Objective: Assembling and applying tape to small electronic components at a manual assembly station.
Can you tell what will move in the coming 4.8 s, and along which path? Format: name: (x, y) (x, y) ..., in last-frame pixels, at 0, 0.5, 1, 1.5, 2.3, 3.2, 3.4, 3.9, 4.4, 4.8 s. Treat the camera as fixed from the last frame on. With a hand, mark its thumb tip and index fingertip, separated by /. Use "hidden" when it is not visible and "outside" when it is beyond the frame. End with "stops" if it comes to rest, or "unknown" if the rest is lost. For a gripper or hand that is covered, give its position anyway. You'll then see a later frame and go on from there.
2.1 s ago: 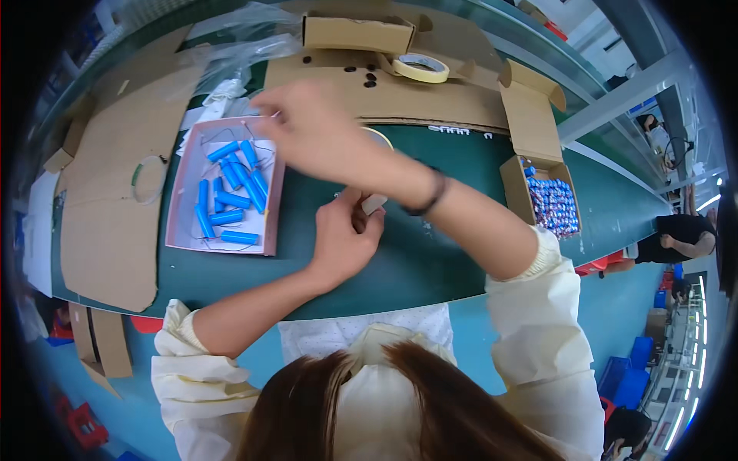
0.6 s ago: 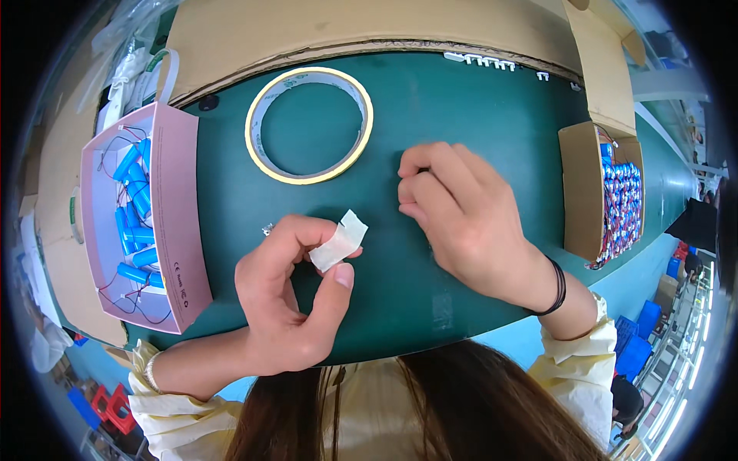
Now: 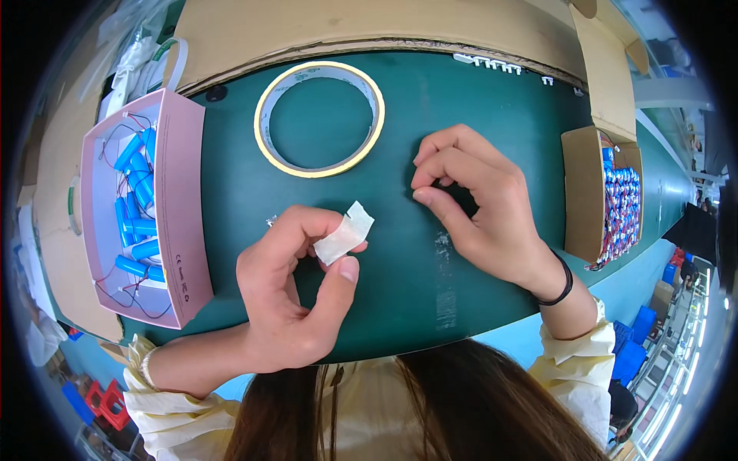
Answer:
piece of masking tape: (344, 234) (345, 233) (345, 224) (340, 216) hidden (332, 199) (332, 197) (337, 207) stops
thin wire strand: hidden hidden (436, 188) (443, 195) (462, 177) hidden hidden hidden hidden hidden
left hand: (346, 261)/(345, 235) (347, 257)/(346, 231) (355, 257)/(348, 220) (353, 256)/(347, 215) unknown
right hand: (431, 193)/(430, 185) (427, 195)/(426, 190) (459, 194)/(438, 221) (472, 189)/(461, 225) (471, 196)/(461, 199) (514, 83)/(513, 58) (531, 85)/(532, 57) (595, 122)/(611, 120) (606, 153)/(617, 147) (581, 121)/(582, 114)

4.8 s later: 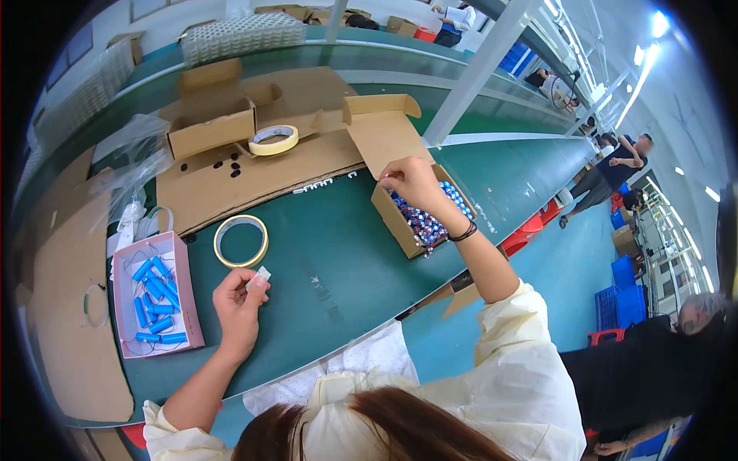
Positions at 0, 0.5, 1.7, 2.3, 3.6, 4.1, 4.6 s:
piece of masking tape: (259, 278) (261, 274) (254, 272) (262, 281) (275, 302) stops
blue battery with wires: (394, 196) (328, 213) (277, 290) (289, 287) (289, 299) stops
left hand: (260, 276)/(262, 282) (270, 280)/(265, 277) (284, 296)/(257, 266) (271, 292)/(264, 281) (278, 301)/(277, 306) stops
right hand: (384, 181)/(383, 177) (347, 191)/(342, 191) (282, 289)/(279, 281) (294, 297)/(277, 285) (296, 302)/(266, 279) stops

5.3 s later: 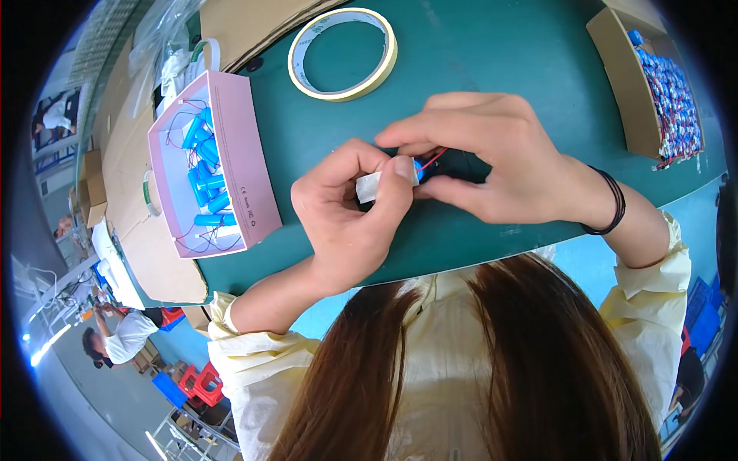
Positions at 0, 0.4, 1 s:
piece of masking tape: (381, 182) (382, 178) (400, 184)
right hand: (429, 177)/(389, 142) (423, 179)/(396, 145) (427, 166)/(404, 154)

